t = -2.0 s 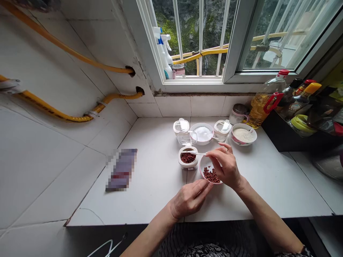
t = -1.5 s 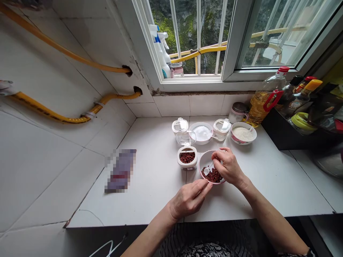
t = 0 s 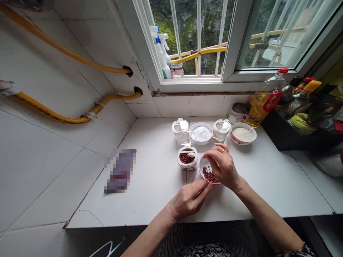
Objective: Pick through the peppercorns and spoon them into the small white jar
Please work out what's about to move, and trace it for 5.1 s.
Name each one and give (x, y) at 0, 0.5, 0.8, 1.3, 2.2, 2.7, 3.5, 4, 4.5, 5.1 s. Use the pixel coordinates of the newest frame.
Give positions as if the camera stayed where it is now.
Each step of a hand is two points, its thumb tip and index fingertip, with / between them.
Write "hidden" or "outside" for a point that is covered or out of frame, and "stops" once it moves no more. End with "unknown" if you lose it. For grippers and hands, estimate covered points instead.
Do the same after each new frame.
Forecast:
small white plastic spoon: (198, 154) (222, 166) (218, 165) (215, 164) (215, 161) (213, 162) (197, 156) (215, 161) (211, 166) (210, 165)
right hand: (210, 155)/(204, 158) (224, 157)/(221, 162) (220, 159)/(217, 163) (222, 155)/(220, 158) (220, 155)/(217, 158) (221, 155)/(219, 159) (207, 156)/(202, 159) (220, 155)/(217, 159) (218, 157)/(216, 162) (218, 158)/(216, 163)

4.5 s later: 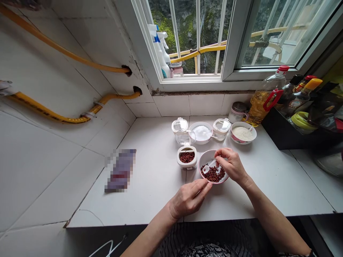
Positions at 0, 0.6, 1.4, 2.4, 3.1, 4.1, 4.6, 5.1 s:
small white plastic spoon: (211, 165) (210, 164) (212, 159) (214, 159) (212, 161) (210, 167) (212, 163) (197, 156)
right hand: (218, 157)/(216, 161) (217, 157)/(215, 163) (219, 152)/(218, 154) (219, 152)/(216, 157) (218, 153)/(216, 157) (216, 158)/(213, 163) (218, 154)/(217, 156) (208, 155)/(203, 159)

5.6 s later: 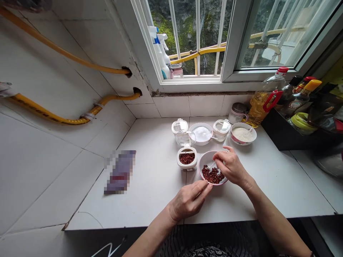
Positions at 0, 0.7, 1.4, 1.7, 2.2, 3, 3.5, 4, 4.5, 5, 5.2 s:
small white plastic spoon: (213, 163) (212, 164) (213, 163) (212, 162) (212, 162) (196, 155) (216, 169) (213, 166) (211, 167) (212, 164) (207, 154)
right hand: (217, 157)/(214, 163) (217, 156)/(214, 161) (219, 155)/(218, 161) (219, 154)/(218, 161) (219, 154)/(217, 158) (207, 157)/(201, 160) (221, 158)/(218, 164) (220, 157)/(218, 161) (217, 159)/(214, 164) (219, 155)/(217, 158) (216, 150)/(215, 151)

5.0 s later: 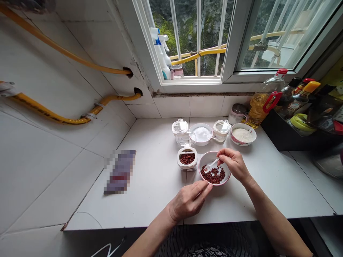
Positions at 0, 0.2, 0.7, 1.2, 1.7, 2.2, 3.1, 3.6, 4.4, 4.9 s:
small white plastic spoon: (212, 164) (207, 155) (207, 155) (211, 165) (211, 164) (211, 165) (205, 155) (207, 154) (213, 158) (211, 164)
right hand: (220, 155)/(218, 159) (216, 150)/(215, 151) (217, 154)/(212, 157) (217, 158)/(213, 163) (218, 157)/(215, 162) (217, 158)/(214, 162) (213, 150)/(209, 151) (216, 149)/(214, 151) (220, 153)/(216, 156) (218, 157)/(214, 161)

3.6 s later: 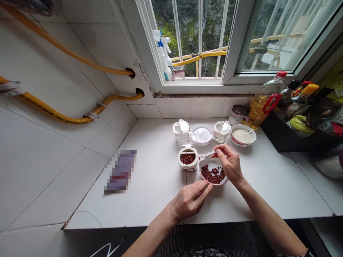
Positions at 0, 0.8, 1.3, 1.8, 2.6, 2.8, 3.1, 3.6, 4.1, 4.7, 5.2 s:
small white plastic spoon: (208, 154) (214, 158) (211, 164) (212, 160) (214, 160) (210, 165) (213, 162) (213, 162) (200, 153) (210, 169) (213, 166)
right hand: (216, 149)/(214, 151) (221, 153)/(216, 156) (218, 157)/(215, 161) (220, 152)/(217, 154) (219, 156)/(215, 159) (216, 158)/(212, 163) (220, 156)/(216, 159) (220, 154)/(218, 157) (211, 153)/(206, 154) (216, 160)/(213, 165) (219, 158)/(216, 162)

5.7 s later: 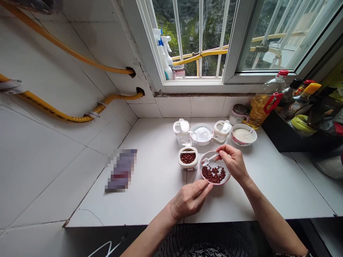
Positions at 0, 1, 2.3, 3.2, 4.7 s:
small white plastic spoon: (212, 158) (210, 169) (197, 154) (211, 164) (214, 166)
right hand: (219, 151)/(216, 153) (216, 160)/(212, 165) (211, 157)/(203, 158) (218, 157)/(215, 161) (222, 157)/(218, 160)

